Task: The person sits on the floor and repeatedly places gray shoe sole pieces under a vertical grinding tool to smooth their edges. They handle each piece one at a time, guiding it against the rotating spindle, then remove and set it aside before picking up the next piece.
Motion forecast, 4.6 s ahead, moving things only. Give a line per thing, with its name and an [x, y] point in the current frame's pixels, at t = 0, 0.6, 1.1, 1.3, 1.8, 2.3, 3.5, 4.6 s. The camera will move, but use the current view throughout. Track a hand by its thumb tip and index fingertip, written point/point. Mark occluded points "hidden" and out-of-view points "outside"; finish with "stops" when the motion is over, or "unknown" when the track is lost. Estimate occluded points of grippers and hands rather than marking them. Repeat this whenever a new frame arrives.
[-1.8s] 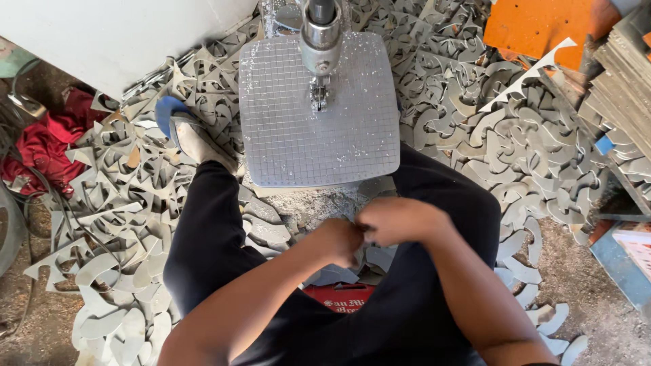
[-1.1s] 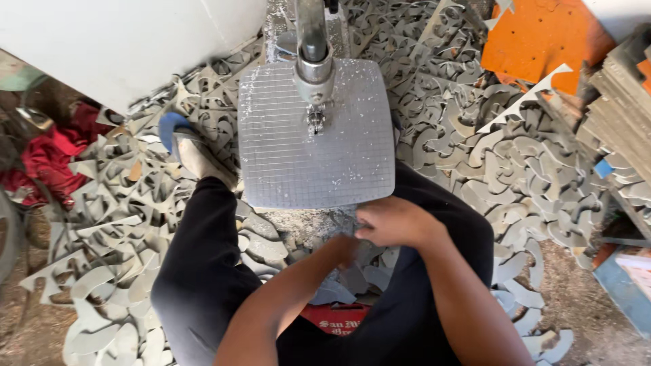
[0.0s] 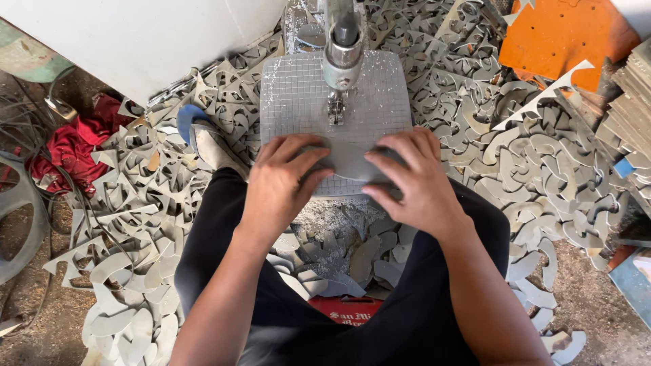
gray curved sole piece: [351, 161] [397, 158] [374, 150] [362, 154] [356, 154] [355, 150] [352, 146] [350, 143]
left hand: [330, 176]/[325, 155] [376, 196]/[367, 155] [356, 196]/[359, 156] [331, 187]/[346, 164] [323, 164]/[318, 140] [336, 165]/[319, 134] [333, 157]/[320, 128] [328, 150]/[320, 120]
right hand: [363, 191]/[371, 161] [425, 158]/[430, 143] [385, 186]/[380, 176] [392, 174]/[391, 153] [379, 179]/[382, 152] [378, 172]/[379, 147] [372, 169]/[378, 152] [366, 168]/[373, 150]

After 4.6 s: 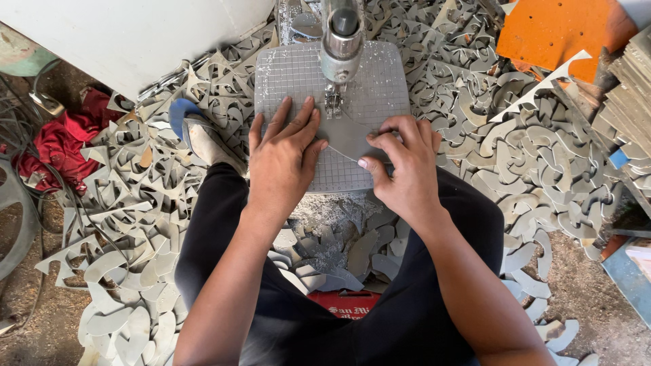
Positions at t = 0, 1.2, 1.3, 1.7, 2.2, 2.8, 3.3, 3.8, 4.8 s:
gray curved sole piece: [348, 137] [341, 129] [340, 128] [339, 124] [338, 123] [336, 120] [337, 127] [337, 125] [331, 123]
left hand: [325, 144]/[317, 114] [344, 142]/[313, 90] [343, 142]/[312, 90] [341, 138]/[314, 86] [335, 130]/[315, 80] [334, 131]/[315, 92] [332, 127]/[322, 86] [330, 121]/[323, 81] [339, 167]/[317, 96]
right hand: [364, 163]/[371, 145] [349, 158]/[362, 147] [347, 159]/[362, 147] [345, 155]/[361, 144] [339, 151]/[357, 143] [333, 148]/[352, 140] [348, 172]/[359, 136] [339, 173]/[357, 139] [332, 178]/[354, 121]

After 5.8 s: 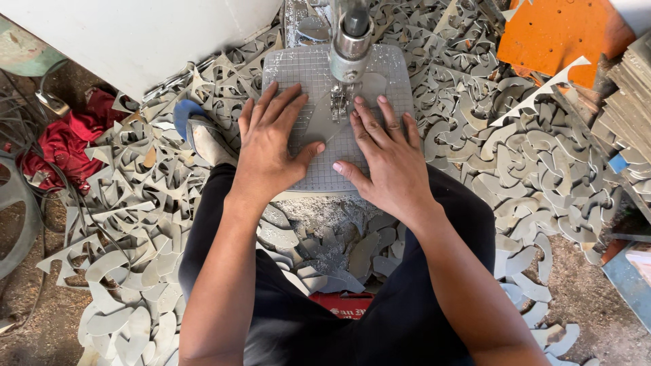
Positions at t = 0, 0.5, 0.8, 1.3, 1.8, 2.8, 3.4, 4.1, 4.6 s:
gray curved sole piece: [328, 108] [328, 104] [326, 103] [325, 99] [322, 95] [301, 109] [324, 191] hidden hidden
left hand: [319, 150]/[303, 98] [308, 135]/[294, 91] [303, 128]/[293, 92] [304, 119]/[299, 99] [302, 110]/[300, 88] [331, 174]/[312, 153] [319, 175]/[324, 167] [375, 272]/[370, 264] [375, 262]/[369, 253]
right hand: [336, 166]/[356, 117] [339, 162]/[355, 118] [338, 161]/[353, 119] [340, 157]/[352, 120] [341, 156]/[351, 120] [390, 146]/[397, 121] [362, 196]/[362, 184] [372, 248]/[382, 248] [368, 245]/[379, 240]

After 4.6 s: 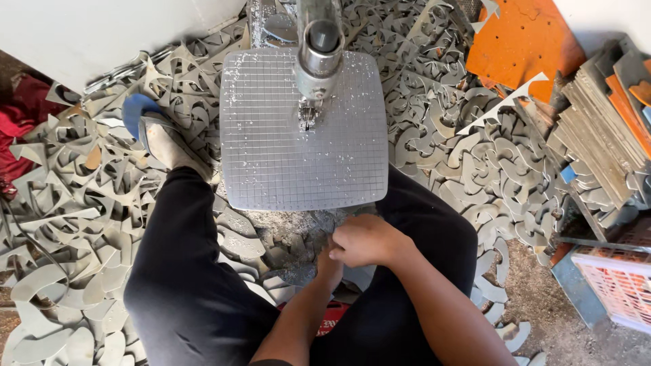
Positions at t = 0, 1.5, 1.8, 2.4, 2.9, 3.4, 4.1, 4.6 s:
gray curved sole piece with a pointed notch: hidden [365, 184] [400, 187] [331, 172] [332, 165] [331, 157] stops
left hand: [344, 271]/[338, 261] [308, 180]/[311, 170] [339, 204]/[329, 169] [304, 178]/[305, 175] [319, 190]/[292, 148] [320, 180]/[289, 132] stops
right hand: [337, 257]/[348, 251] [392, 194]/[384, 163] [390, 186]/[394, 176] [334, 207]/[339, 168] [341, 194]/[348, 157] [334, 185]/[342, 150] stops

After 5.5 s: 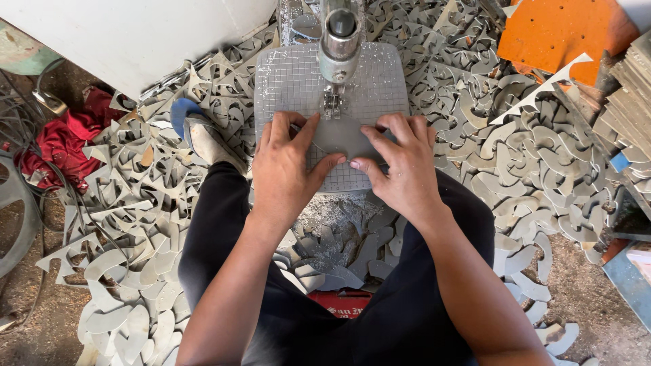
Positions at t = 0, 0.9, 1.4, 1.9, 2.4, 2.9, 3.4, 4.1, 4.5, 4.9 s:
gray curved sole piece with a pointed notch: [354, 137] [349, 134] [347, 131] [347, 131] [352, 136] [350, 132] [340, 132] stops
left hand: [343, 160]/[315, 116] [335, 156]/[314, 105] [329, 152]/[311, 106] [332, 145]/[306, 110] [345, 145]/[308, 105] [343, 143]/[309, 100] [338, 140]/[314, 90] [337, 136]/[314, 85] [337, 133]/[307, 102] [343, 146]/[308, 96]
right hand: [354, 167]/[365, 134] [344, 162]/[361, 130] [339, 159]/[361, 128] [340, 154]/[362, 124] [372, 166]/[389, 143] [368, 163]/[386, 143] [356, 164]/[379, 148] [351, 160]/[378, 148] stops

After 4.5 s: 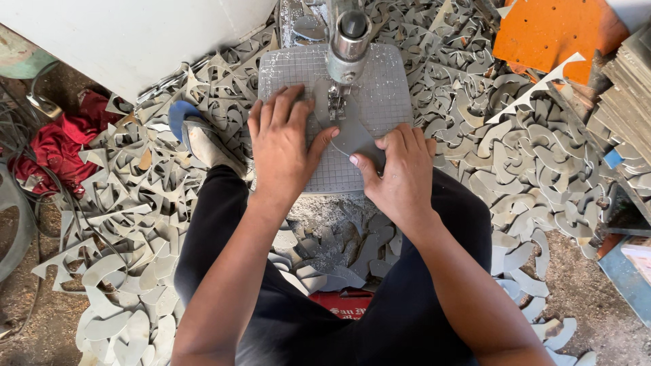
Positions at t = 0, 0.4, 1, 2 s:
left hand: [340, 134]/[310, 103] [346, 147]/[310, 97] [342, 146]/[316, 93] [333, 137]/[319, 89]
right hand: [353, 158]/[380, 147] [352, 161]/[376, 149] [354, 177]/[366, 142] [333, 178]/[365, 124]

